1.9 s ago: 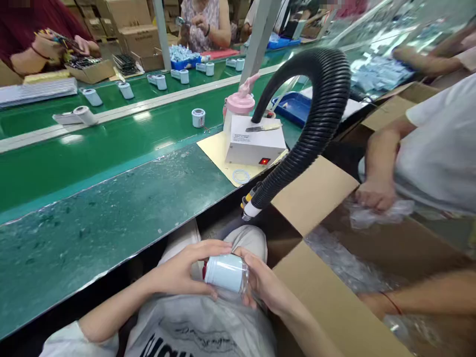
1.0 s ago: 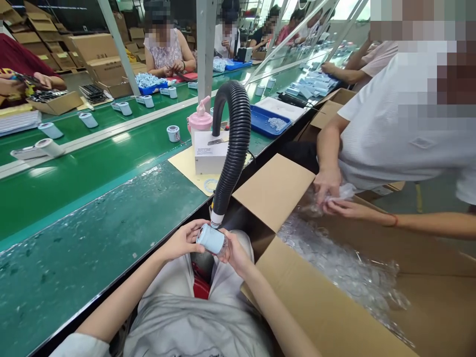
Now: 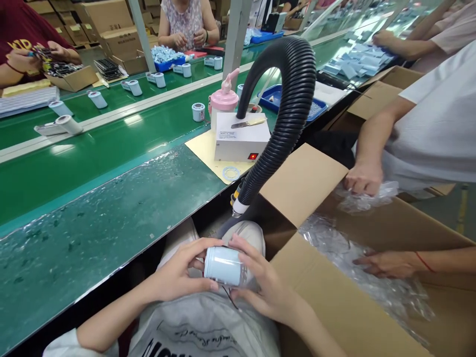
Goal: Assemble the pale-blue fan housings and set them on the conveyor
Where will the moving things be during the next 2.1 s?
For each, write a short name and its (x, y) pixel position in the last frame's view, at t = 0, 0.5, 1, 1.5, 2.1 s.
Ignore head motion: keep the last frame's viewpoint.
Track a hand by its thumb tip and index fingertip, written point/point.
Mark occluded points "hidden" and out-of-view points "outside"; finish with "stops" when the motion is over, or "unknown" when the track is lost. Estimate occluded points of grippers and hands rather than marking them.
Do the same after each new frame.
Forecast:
pale-blue fan housing: (222, 266) (223, 267) (220, 274) (219, 275) (219, 270)
clear plastic cover: (242, 270) (243, 272) (239, 278) (240, 280) (240, 273)
left hand: (220, 288)/(226, 244) (217, 291)/(226, 243) (216, 296)/(227, 250) (218, 309)/(228, 249) (218, 303)/(227, 248)
right hand: (233, 292)/(234, 253) (233, 289)/(223, 253) (226, 301)/(221, 262) (237, 279)/(221, 256) (230, 285)/(224, 256)

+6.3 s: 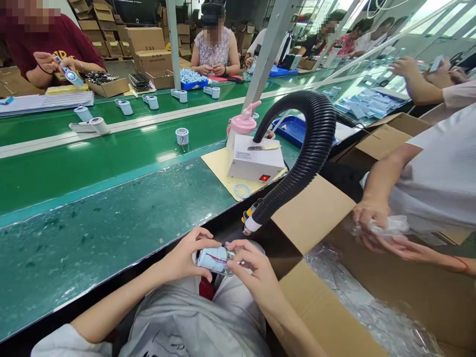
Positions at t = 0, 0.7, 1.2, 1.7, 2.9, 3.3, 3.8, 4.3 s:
pale-blue fan housing: (213, 260) (218, 271) (218, 277) (218, 280) (219, 277) (223, 284) (220, 291) (222, 292)
clear plastic cover: (232, 263) (237, 278) (238, 280) (238, 281) (237, 280) (242, 288) (237, 295) (241, 296)
left hand: (218, 287)/(222, 248) (218, 301)/(225, 251) (215, 311)/(226, 257) (214, 313)/(228, 260) (220, 302)/(224, 259) (214, 317)/(227, 260) (212, 320)/(227, 261) (210, 309)/(228, 264)
right hand: (227, 259)/(230, 272) (228, 297)/(227, 265) (229, 300)/(227, 264) (238, 280)/(229, 267) (236, 312)/(237, 253) (234, 306)/(226, 263) (226, 312)/(222, 277) (232, 318)/(231, 271)

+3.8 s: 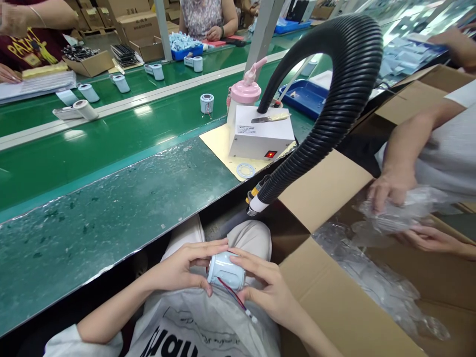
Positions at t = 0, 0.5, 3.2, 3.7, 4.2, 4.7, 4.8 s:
pale-blue fan housing: (225, 272) (227, 274) (175, 116) stops
pale-blue fan housing: hidden hidden (157, 238) (219, 251) (227, 253) (227, 255) (228, 259)
clear plastic cover: hidden hidden (223, 243) (242, 245) (247, 256) (247, 263) (247, 264)
left hand: (217, 300)/(231, 243) (216, 289)/(232, 247) (143, 211)/(169, 211) (228, 258)/(232, 247) (226, 279)/(236, 243) (227, 281)/(234, 237) (228, 289)/(234, 238)
right hand: (231, 292)/(226, 259) (238, 299)/(236, 254) (228, 257)/(217, 238) (239, 255)/(233, 254) (243, 252)/(247, 270) (238, 278)/(234, 255) (239, 281)/(237, 254)

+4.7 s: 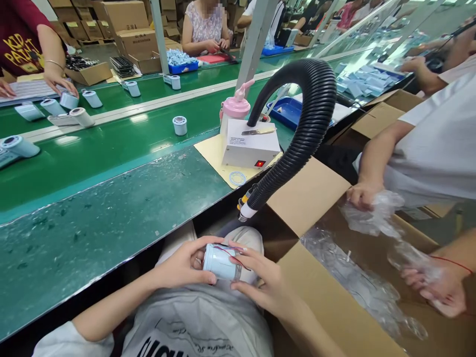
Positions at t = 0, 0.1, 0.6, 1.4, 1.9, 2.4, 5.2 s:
pale-blue fan housing: (219, 261) (221, 264) (227, 271) (224, 273) (225, 276) (221, 265) (177, 124)
clear plastic cover: (238, 268) (238, 269) (243, 273) (243, 275) (241, 279) (237, 269) hidden
left hand: (219, 285)/(226, 243) (220, 293)/(226, 244) (220, 302)/(233, 250) (215, 300)/(229, 253) (215, 303)/(231, 256) (217, 289)/(224, 249) (158, 224)/(173, 235)
right hand: (230, 283)/(226, 260) (231, 286)/(229, 259) (235, 291)/(231, 254) (239, 264)/(232, 258) (235, 250)/(224, 264) (235, 255)/(226, 264) unknown

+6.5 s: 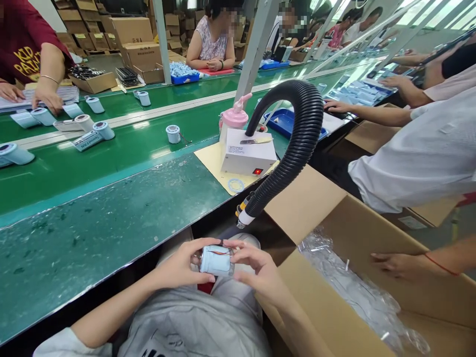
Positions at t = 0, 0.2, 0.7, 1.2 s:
pale-blue fan housing: (215, 260) (214, 265) (214, 276) (213, 283)
clear plastic cover: (233, 263) (232, 269) (232, 280) (234, 287)
left hand: (214, 283)/(220, 243) (216, 290)/(220, 247) (216, 301)/(221, 257) (216, 314)/(222, 265)
right hand: (228, 271)/(228, 266) (222, 286)/(217, 264) (226, 288)/(217, 278) (228, 297)/(218, 289)

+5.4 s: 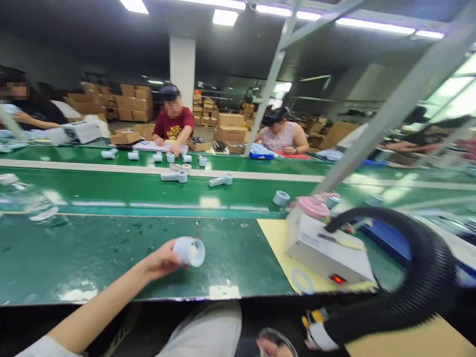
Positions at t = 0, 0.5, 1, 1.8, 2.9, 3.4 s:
pale-blue fan housing: (189, 252) outside outside outside (289, 340) outside
clear plastic cover: hidden (267, 356) outside outside outside outside
left hand: (190, 255)/(197, 243) outside outside outside (295, 347)/(294, 317) outside

